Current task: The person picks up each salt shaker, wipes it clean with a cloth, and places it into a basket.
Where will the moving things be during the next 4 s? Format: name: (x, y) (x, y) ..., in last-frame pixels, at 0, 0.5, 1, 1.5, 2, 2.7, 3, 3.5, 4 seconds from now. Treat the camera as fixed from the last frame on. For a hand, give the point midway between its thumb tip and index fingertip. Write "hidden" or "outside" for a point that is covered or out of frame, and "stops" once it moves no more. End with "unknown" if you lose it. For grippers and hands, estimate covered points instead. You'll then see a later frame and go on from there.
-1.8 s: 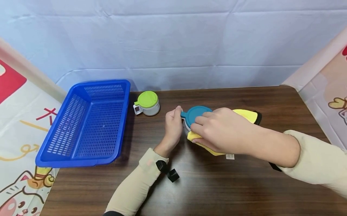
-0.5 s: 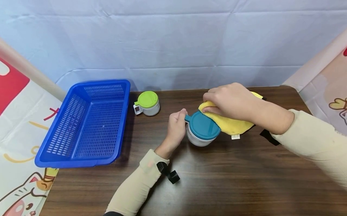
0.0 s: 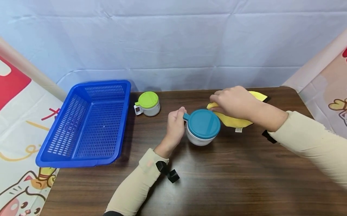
yellow cloth: (237, 113) (240, 116) (247, 122) (248, 137) (241, 147) (226, 146) (226, 141) (228, 134) (226, 135)
right hand: (217, 109) (222, 113) (225, 122) (225, 140) (220, 152) (207, 152) (205, 145) (206, 136) (204, 134)

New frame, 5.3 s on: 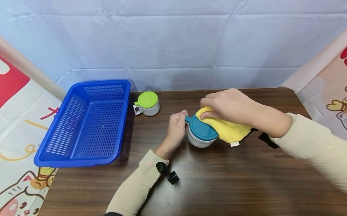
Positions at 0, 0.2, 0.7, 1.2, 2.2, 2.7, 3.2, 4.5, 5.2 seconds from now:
shaker with teal lid: (202, 130) (203, 130) (204, 131) (200, 130) (187, 126) (183, 126) (176, 124) (132, 121) (108, 114)
yellow cloth: (228, 126) (229, 124) (232, 122) (239, 122) (265, 140) (270, 144) (268, 147) stops
left hand: (190, 118) (190, 119) (190, 119) (186, 119) (173, 116) (169, 115) (161, 115) (112, 113) (88, 102)
right hand: (208, 115) (210, 114) (216, 111) (226, 111) (256, 121) (258, 126) (257, 130) stops

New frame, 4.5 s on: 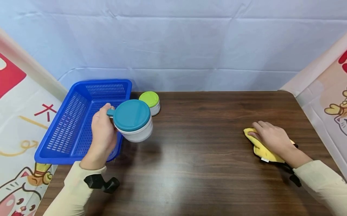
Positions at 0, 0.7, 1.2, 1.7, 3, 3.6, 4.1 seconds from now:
shaker with teal lid: (133, 120) (110, 112) (98, 98) (98, 92) (109, 93) (112, 98) (115, 99)
left hand: (114, 111) (90, 100) (80, 90) (84, 84) (96, 87) (102, 88) (105, 93)

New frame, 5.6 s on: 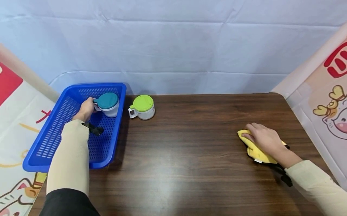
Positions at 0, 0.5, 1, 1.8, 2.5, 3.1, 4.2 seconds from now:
left hand: (100, 100) (100, 100) (96, 99) (97, 94) (106, 90) (117, 90) (155, 79)

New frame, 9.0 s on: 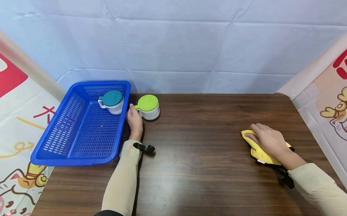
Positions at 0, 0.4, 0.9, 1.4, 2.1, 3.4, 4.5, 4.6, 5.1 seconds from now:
shaker with green lid: (149, 107) (152, 106) (158, 103) (165, 104) (175, 103) (192, 107) (202, 109) (203, 109) (207, 109)
yellow cloth: (264, 150) (263, 150) (263, 150) (262, 147) (255, 138) (239, 135) (212, 137) (211, 136) (207, 133)
left hand: (139, 107) (142, 106) (146, 103) (153, 103) (161, 102) (178, 106) (187, 108) (188, 108) (191, 110)
right hand: (252, 134) (252, 135) (253, 136) (253, 130) (249, 121) (240, 120) (210, 123) (209, 122) (205, 118)

